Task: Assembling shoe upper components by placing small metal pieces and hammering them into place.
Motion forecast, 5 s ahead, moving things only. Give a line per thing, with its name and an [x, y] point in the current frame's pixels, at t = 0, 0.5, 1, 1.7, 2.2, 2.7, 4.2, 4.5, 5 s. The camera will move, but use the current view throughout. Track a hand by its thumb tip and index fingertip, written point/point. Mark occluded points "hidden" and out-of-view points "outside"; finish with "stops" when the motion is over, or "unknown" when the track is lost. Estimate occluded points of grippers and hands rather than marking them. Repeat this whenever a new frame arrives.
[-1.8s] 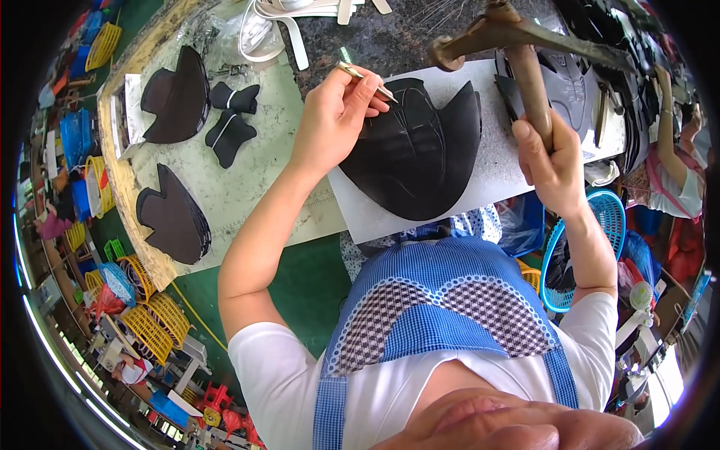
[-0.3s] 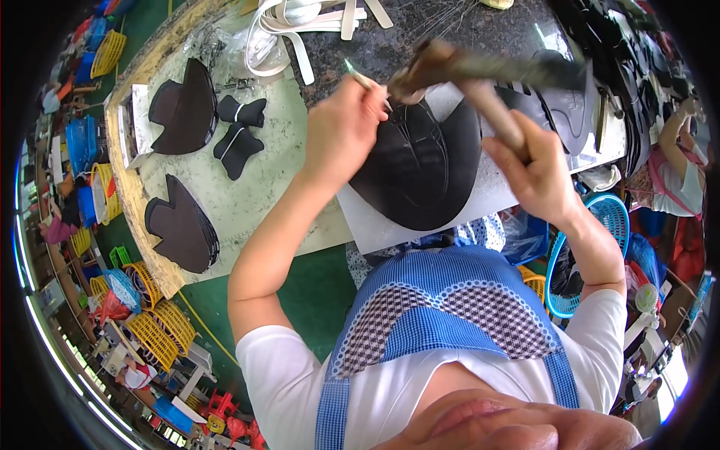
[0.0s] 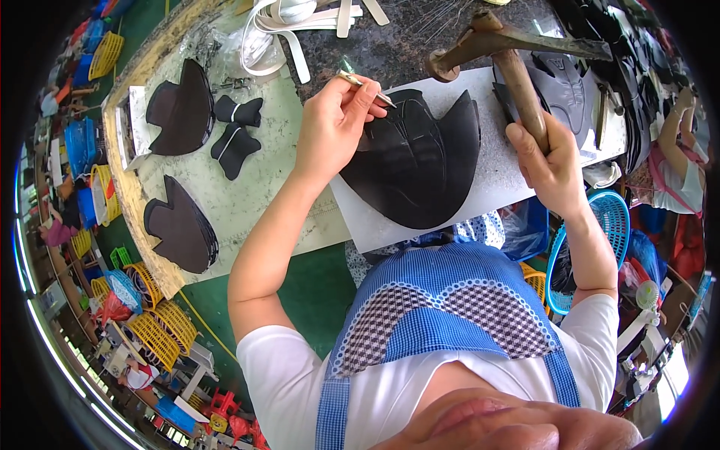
wooden-handled hammer: [510, 67] [465, 58] [399, 46] stops
slim metal punch: [367, 89] [345, 84] [370, 184] [520, 53] [561, 112] hidden [330, 54] [365, 75] hidden
black shoe upper: [414, 163] [414, 163] [436, 157] [514, 116] hidden hidden hidden hidden hidden
stack of black shoe uppers: [557, 99] [557, 99] [557, 99] [540, 129] [578, 144] [535, 125] [561, 105] [517, 89] [389, 116]
left hand: [377, 85]/[378, 92] [370, 93]/[363, 100] [398, 187]/[357, 196] [516, 104]/[484, 64] [542, 123]/[544, 97] [497, 125]/[474, 97] [336, 62]/[316, 67] [403, 149]/[357, 79] [337, 159]/[316, 111]
right hand: [511, 130]/[513, 130] [484, 108]/[507, 107] [514, 61]/[524, 39] [568, 124]/[570, 108] [570, 146]/[573, 108] [556, 120]/[562, 123] [596, 136]/[600, 109] [562, 134]/[564, 98] [441, 159]/[440, 105]

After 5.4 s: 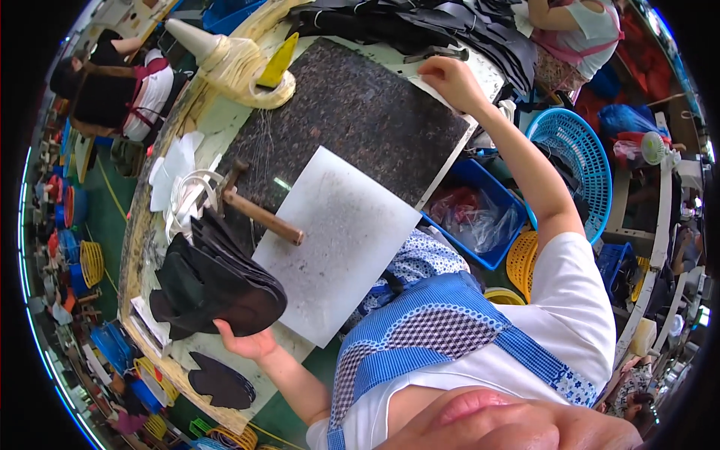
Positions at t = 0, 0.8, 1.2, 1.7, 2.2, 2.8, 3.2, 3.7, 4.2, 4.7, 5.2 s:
stack of black shoe uppers: [219, 283] [330, 235] [325, 248] [332, 252] [288, 167] [335, 173] [348, 175] [250, 174] outside [317, 25] [317, 25]
white elastic band: hidden hidden hidden [359, 209] [342, 165] [338, 187] [358, 184] [242, 183] outside hidden hidden
tied bundle of long black pieces: [354, 22] [354, 22] [354, 22] [354, 22] [354, 22] [354, 22] [354, 22] [343, 3] [420, 53] [401, 45] hidden
left hand: [213, 326]/[213, 297] [298, 266]/[288, 229] [291, 287]/[296, 243] [290, 303]/[301, 257] [263, 195]/[268, 179] [294, 219]/[298, 185] [346, 224]/[332, 193] [235, 221]/[220, 197] outside [365, 95]/[362, 80] [194, 334]/[202, 332]
right hand: [424, 82]/[422, 75] [363, 223]/[340, 208] [343, 263]/[326, 226] [370, 185]/[352, 196] [383, 295]/[356, 236] [407, 219]/[397, 149] [410, 163]/[396, 132] [376, 12]/outside [480, 83]/[460, 57] [468, 88]/[454, 49] [327, 157]/[309, 156]

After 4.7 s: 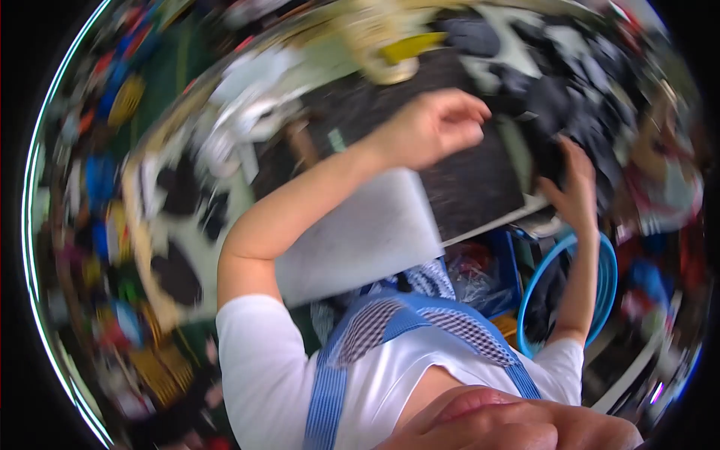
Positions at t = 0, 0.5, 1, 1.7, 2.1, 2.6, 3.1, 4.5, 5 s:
wooden-handled hammer: [302, 144] [302, 144] [302, 144] [302, 144] [302, 144] [302, 144] [302, 144] [360, 192] [379, 144]
slim metal punch: hidden [277, 189] [277, 189] [277, 189] [293, 177] [266, 233] [246, 283] [281, 184] [290, 185]
stack of black shoe uppers with brownish backs: [178, 186] [178, 186] [195, 163] [222, 237] [231, 240] [233, 234] stops
left hand: [477, 131]/[482, 116] [184, 219]/[192, 220] [198, 177]/[184, 195] [219, 266]/[189, 258] [233, 253]/[221, 245] [273, 259]/[260, 242] [275, 280]/[251, 277] [297, 177]/[306, 176] [314, 187]/[311, 183]
right hand: [554, 179]/[566, 141] [413, 161]/[398, 149] [266, 183]/[260, 170] [227, 208]/[230, 212] [307, 157]/[301, 150] [283, 248]/[280, 237] [321, 270]/[304, 256] [398, 222]/[404, 212] [384, 209]/[393, 192]

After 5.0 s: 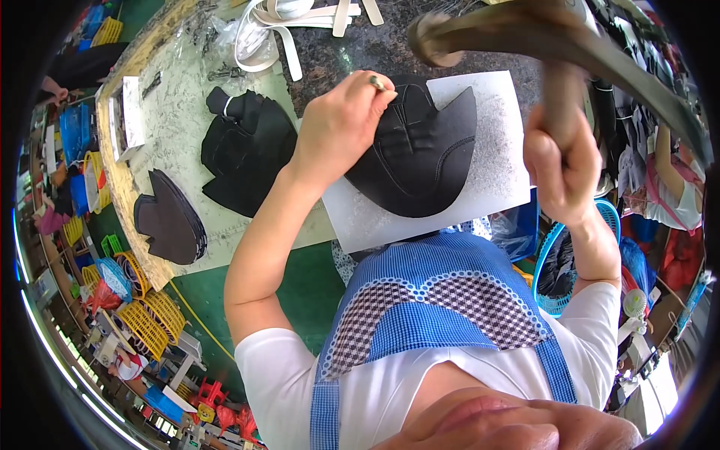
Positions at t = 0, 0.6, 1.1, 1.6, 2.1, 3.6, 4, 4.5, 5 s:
wooden-handled hammer: [560, 73] [504, 63] [499, 49] [468, 119] [535, 92] [502, 41] [585, 60] [549, 67] [449, 119]
slim metal punch: [379, 87] [371, 79] [335, 97] [361, 93] [371, 97] [327, 214] [281, 216] [394, 202] [315, 119]
black shoe upper: [414, 152] [414, 152] [414, 152] [414, 152] [414, 152] [432, 157] [519, 112] stops
black shoe upper: hidden hidden hidden hidden hidden hidden hidden [377, 146] [383, 167]
left hand: [393, 96]/[386, 91] [385, 82]/[383, 85] [355, 98]/[347, 107] [370, 90]/[373, 94] [391, 104]/[382, 100] [356, 202]/[330, 197] [305, 204]/[261, 180] [392, 199]/[387, 188] [328, 111]/[335, 113]
right hand: [512, 141]/[517, 123] [509, 120]/[516, 126] [497, 110]/[506, 117] [485, 155]/[503, 154] [499, 152]/[509, 143] [498, 112]/[511, 104] [568, 87]/[567, 90] [552, 124]/[554, 135] [477, 156]/[495, 153]

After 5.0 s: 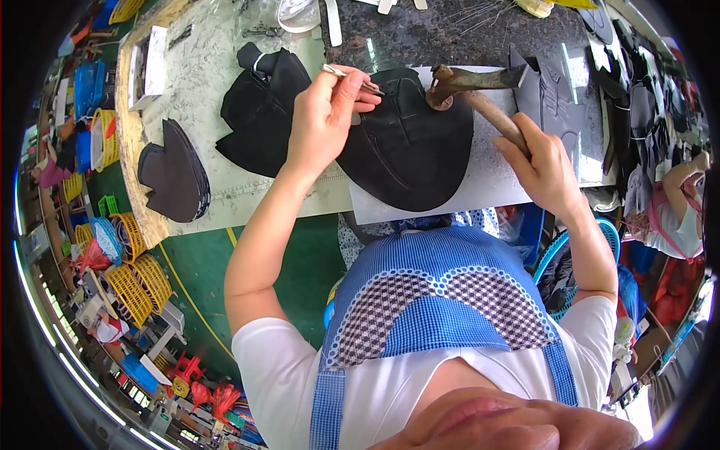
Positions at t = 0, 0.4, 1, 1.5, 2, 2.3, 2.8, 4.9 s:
wooden-handled hammer: [481, 103] [509, 63] [503, 57] [498, 57] [560, 46] [483, 46] [569, 51] [477, 110]
slim metal punch: [353, 80] [362, 81] [364, 75] [351, 70] [362, 71] [355, 66] [373, 67] [364, 85]
left hand: [364, 78]/[368, 84] [378, 83]/[374, 85] [374, 71]/[376, 78] [371, 67]/[370, 74] [382, 78]/[372, 78] [372, 66]/[366, 72] [392, 75]/[379, 74] [373, 82]/[375, 88]
right hand: [502, 146]/[518, 146] [511, 132]/[522, 131] [507, 113]/[516, 123] [491, 117]/[503, 119] [505, 114]/[512, 113] [478, 107]/[490, 104] [500, 110]/[509, 112] [495, 149]/[513, 150]

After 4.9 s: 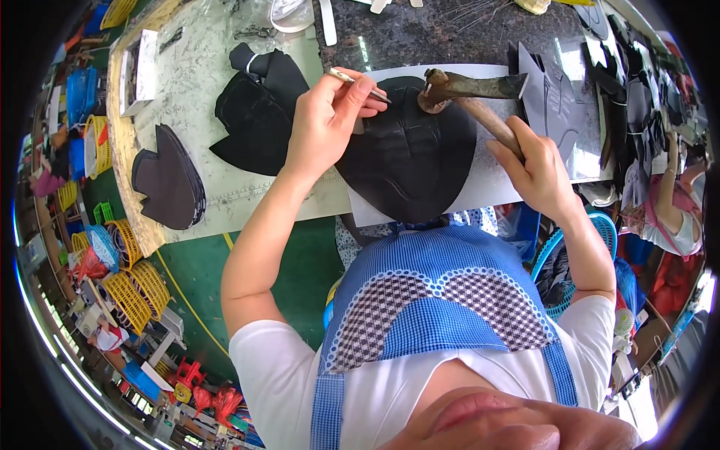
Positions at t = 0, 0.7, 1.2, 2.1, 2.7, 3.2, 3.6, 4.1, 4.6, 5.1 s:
wooden-handled hammer: [475, 108] [511, 67] [548, 120] [475, 85] [613, 100] [426, 53] [439, 57] [501, 58] [621, 77] [616, 78]
slim metal punch: [360, 85] [366, 79] [400, 92] [369, 76] [383, 73] [401, 184] [353, 127] [397, 204] [228, 111] [170, 124]
black shoe upper: [409, 152] [409, 152] [409, 152] [409, 152] [409, 152] [410, 155] [406, 151] [452, 147] [550, 99] [552, 107]
black shoe upper: [259, 118] [259, 118] [259, 118] [259, 118] [259, 118] [259, 118] [259, 118] [259, 118] [259, 118] [241, 125]
left hand: [369, 82]/[372, 88] [375, 74]/[377, 81] [407, 98]/[395, 93] [390, 82]/[383, 80] [397, 82]/[390, 83] [393, 178]/[379, 180] [391, 161]/[345, 145] [399, 177]/[359, 193] [266, 119]/[233, 127] [218, 115]/[199, 123]
right hand: [494, 147]/[511, 149] [505, 128]/[513, 132] [513, 161]/[522, 149] [481, 132]/[500, 133] [521, 143]/[528, 136] [445, 112]/[461, 112] [456, 117]/[466, 100] [497, 136]/[515, 118] [594, 99]/[598, 91] [596, 112]/[595, 98]

